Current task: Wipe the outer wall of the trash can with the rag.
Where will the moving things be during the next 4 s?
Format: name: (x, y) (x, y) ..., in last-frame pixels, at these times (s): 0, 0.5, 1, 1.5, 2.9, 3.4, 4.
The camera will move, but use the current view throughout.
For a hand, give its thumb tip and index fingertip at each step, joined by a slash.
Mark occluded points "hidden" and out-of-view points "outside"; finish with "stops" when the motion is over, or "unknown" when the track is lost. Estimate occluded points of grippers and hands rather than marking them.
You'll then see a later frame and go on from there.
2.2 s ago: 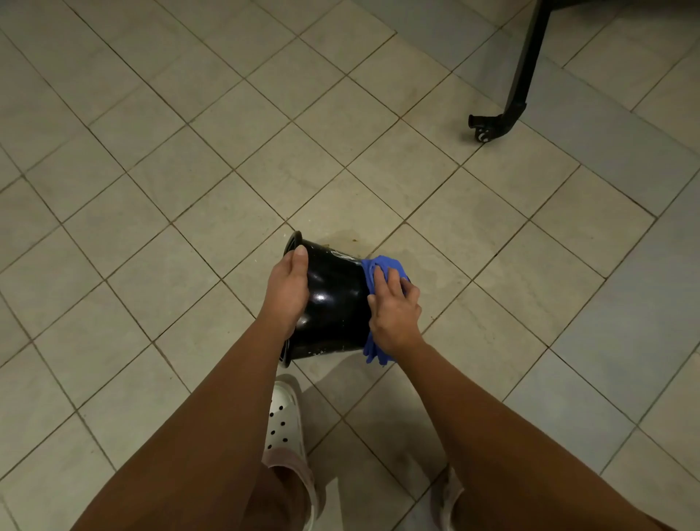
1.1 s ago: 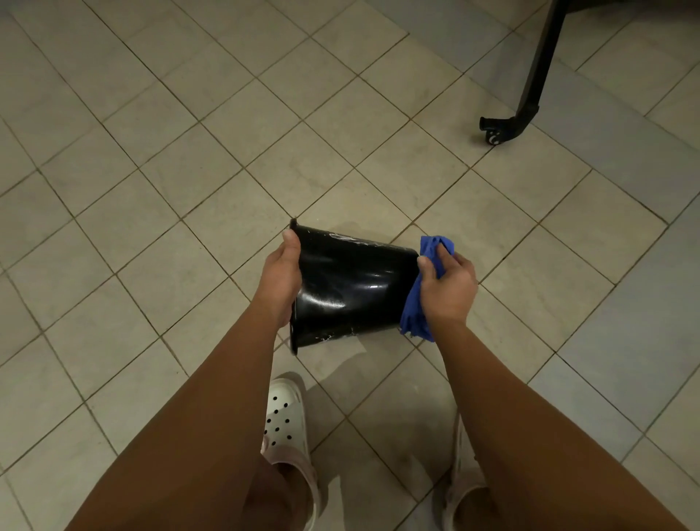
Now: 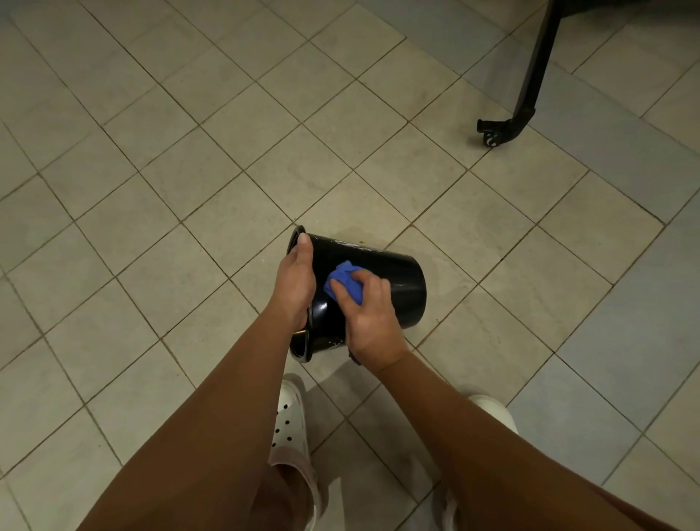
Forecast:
blue rag: (345, 285) (339, 281) (404, 287) (417, 304) (416, 294) (400, 299) (402, 303)
left hand: (303, 233)/(328, 249) (295, 231)/(324, 243) (298, 224)/(323, 236) (300, 236)/(324, 245) (300, 231)/(322, 257) (301, 244)/(320, 263) (307, 242)/(326, 263)
right hand: (325, 305)/(331, 276) (335, 324)/(329, 278) (390, 268)/(405, 246) (421, 275)/(429, 253) (422, 281)/(423, 259) (406, 312)/(398, 281) (401, 316)/(405, 281)

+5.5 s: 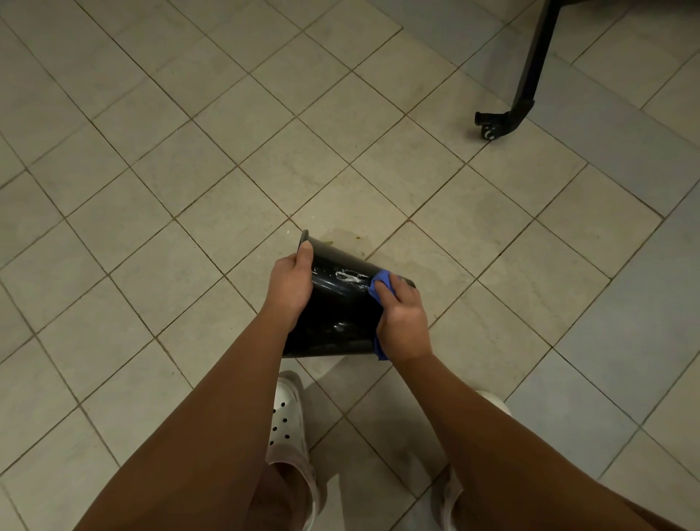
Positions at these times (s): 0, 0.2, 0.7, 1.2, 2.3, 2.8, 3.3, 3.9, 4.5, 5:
black plastic trash can: (348, 303) (348, 306) (349, 307) (352, 307) (352, 309) (358, 310) (360, 305) (363, 305) (359, 289) (359, 289)
blue rag: (381, 298) (368, 292) (362, 292) (363, 292) (345, 286) (349, 283) (351, 269) (351, 271) (401, 303) (413, 312)
left hand: (305, 240)/(322, 259) (305, 242)/(321, 258) (309, 241)/(323, 259) (314, 240)/(330, 262) (309, 244)/(328, 262) (321, 243)/(341, 263) (322, 239)/(343, 261) (321, 241)/(344, 261) (316, 227)/(336, 247) (310, 238)/(321, 250)
right hand: (381, 319)/(380, 286) (371, 315)/(364, 282) (368, 319)/(363, 288) (368, 316)/(362, 286) (351, 312)/(339, 284) (351, 307)/(343, 277) (348, 293)/(340, 252) (339, 285)/(336, 254) (389, 276)/(393, 260) (421, 287)/(425, 259)

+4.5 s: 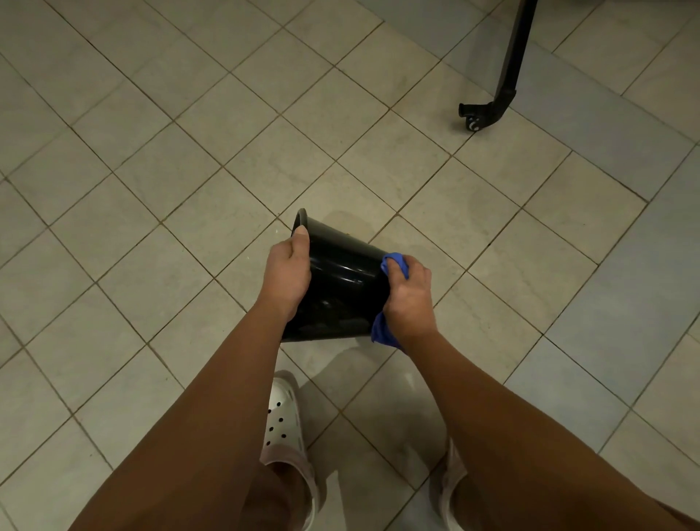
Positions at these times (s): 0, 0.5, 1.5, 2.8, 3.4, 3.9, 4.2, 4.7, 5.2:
black plastic trash can: (347, 286) (348, 285) (347, 273) (343, 272) (344, 267) (343, 266) (342, 263) (343, 264) (349, 270)
blue rag: (390, 298) (403, 306) (408, 296) (395, 287) (374, 285) (362, 281) (365, 275) (362, 273) (345, 270)
left hand: (301, 225)/(323, 245) (295, 237)/(308, 248) (292, 237)/(312, 248) (291, 240)/(297, 257) (296, 236)/(317, 255) (297, 236)/(312, 249) (295, 234)/(309, 247) (296, 232)/(311, 245) (301, 235)/(321, 249)
right hand: (377, 271)/(380, 255) (410, 281)/(413, 253) (412, 263)/(416, 246) (395, 320)/(389, 277) (376, 325)/(368, 280) (370, 316)/(359, 276) (368, 313)/(363, 267) (360, 295)/(348, 261) (349, 305)/(339, 258)

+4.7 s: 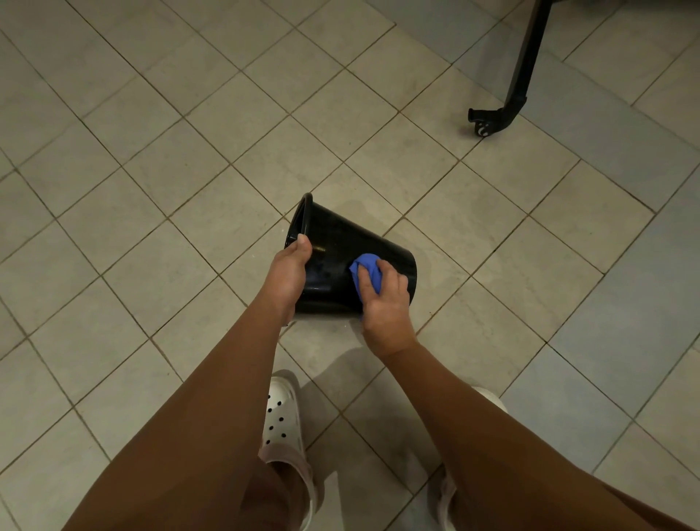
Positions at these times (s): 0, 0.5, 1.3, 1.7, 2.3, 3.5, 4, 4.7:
black plastic trash can: (349, 265) (355, 272) (358, 281) stops
blue rag: (367, 275) (350, 272) (331, 278) (330, 283) (336, 295) (358, 275) (378, 281) (397, 309)
left hand: (304, 232)/(318, 246) (308, 235)/(327, 250) (308, 240)/(328, 259) (308, 247)/(332, 265) (309, 243)/(331, 262) (311, 244)/(329, 267) (311, 242)/(325, 264) (314, 241)/(320, 256)
right hand: (365, 297)/(355, 262) (353, 307)/(345, 259) (339, 312)/(320, 273) (339, 319)/(321, 282) (355, 327)/(324, 297) (358, 310)/(355, 262) (371, 313)/(376, 259) (396, 297)/(403, 258)

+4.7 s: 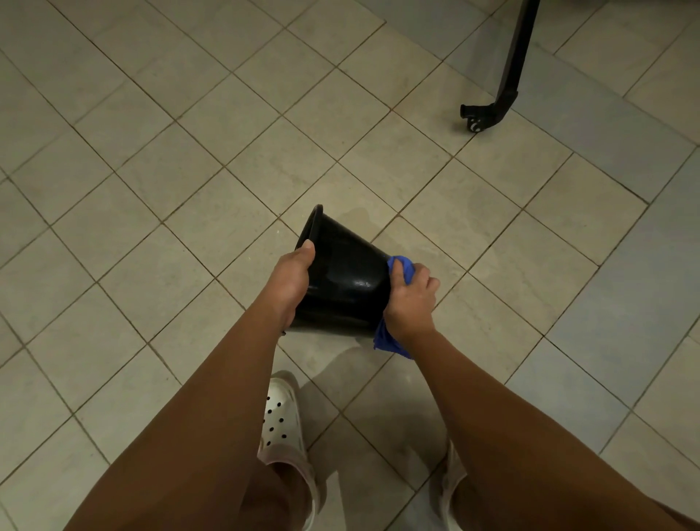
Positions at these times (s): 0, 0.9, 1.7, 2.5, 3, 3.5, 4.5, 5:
black plastic trash can: (352, 280) (349, 288) (357, 286) (356, 289) (360, 285) (358, 287) (361, 280) (364, 288)
blue rag: (394, 307) (395, 318) (337, 262) (334, 280) (347, 264) (345, 269) (356, 269) (368, 285)
left hand: (309, 241)/(315, 256) (321, 227)/(326, 253) (319, 244)/(339, 252) (310, 240)/(332, 251) (319, 235)/(339, 251) (317, 238)/(338, 249) (325, 233)/(347, 242) (328, 240)/(348, 247)
right hand: (392, 295)/(398, 256) (392, 307)/(406, 266) (342, 273)/(336, 251) (332, 318)/(321, 278) (338, 306)/(339, 255) (342, 284)/(337, 241) (354, 269)/(351, 226) (353, 265)/(363, 234)

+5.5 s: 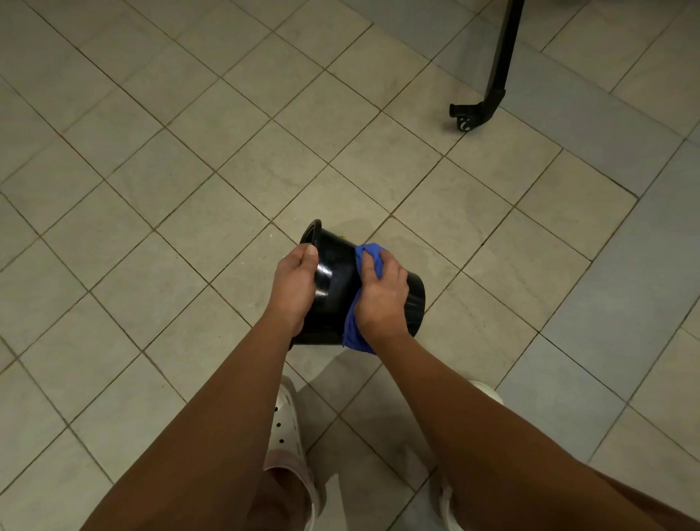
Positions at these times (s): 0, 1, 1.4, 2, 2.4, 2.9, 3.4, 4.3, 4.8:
black plastic trash can: (355, 292) (347, 290) (345, 291) (350, 293) (343, 287) (346, 280) (346, 277) (349, 289) (351, 283)
blue rag: (363, 293) (384, 305) (385, 303) (396, 321) (392, 316) (394, 316) (363, 272) (335, 277) (344, 275)
left hand: (313, 246)/(332, 256) (305, 244)/(322, 250) (303, 242)/(318, 245) (317, 227)/(329, 253) (307, 221)/(317, 236) (308, 219)/(321, 232) (300, 229)/(321, 243) (300, 238)/(332, 255) (305, 239)/(330, 254)
right hand: (369, 278)/(368, 247) (380, 281)/(390, 258) (385, 288)/(393, 269) (405, 295)/(419, 274) (413, 294)/(407, 274) (416, 289)/(416, 265) (368, 274)/(369, 249) (327, 307)/(312, 266) (336, 304)/(336, 255)

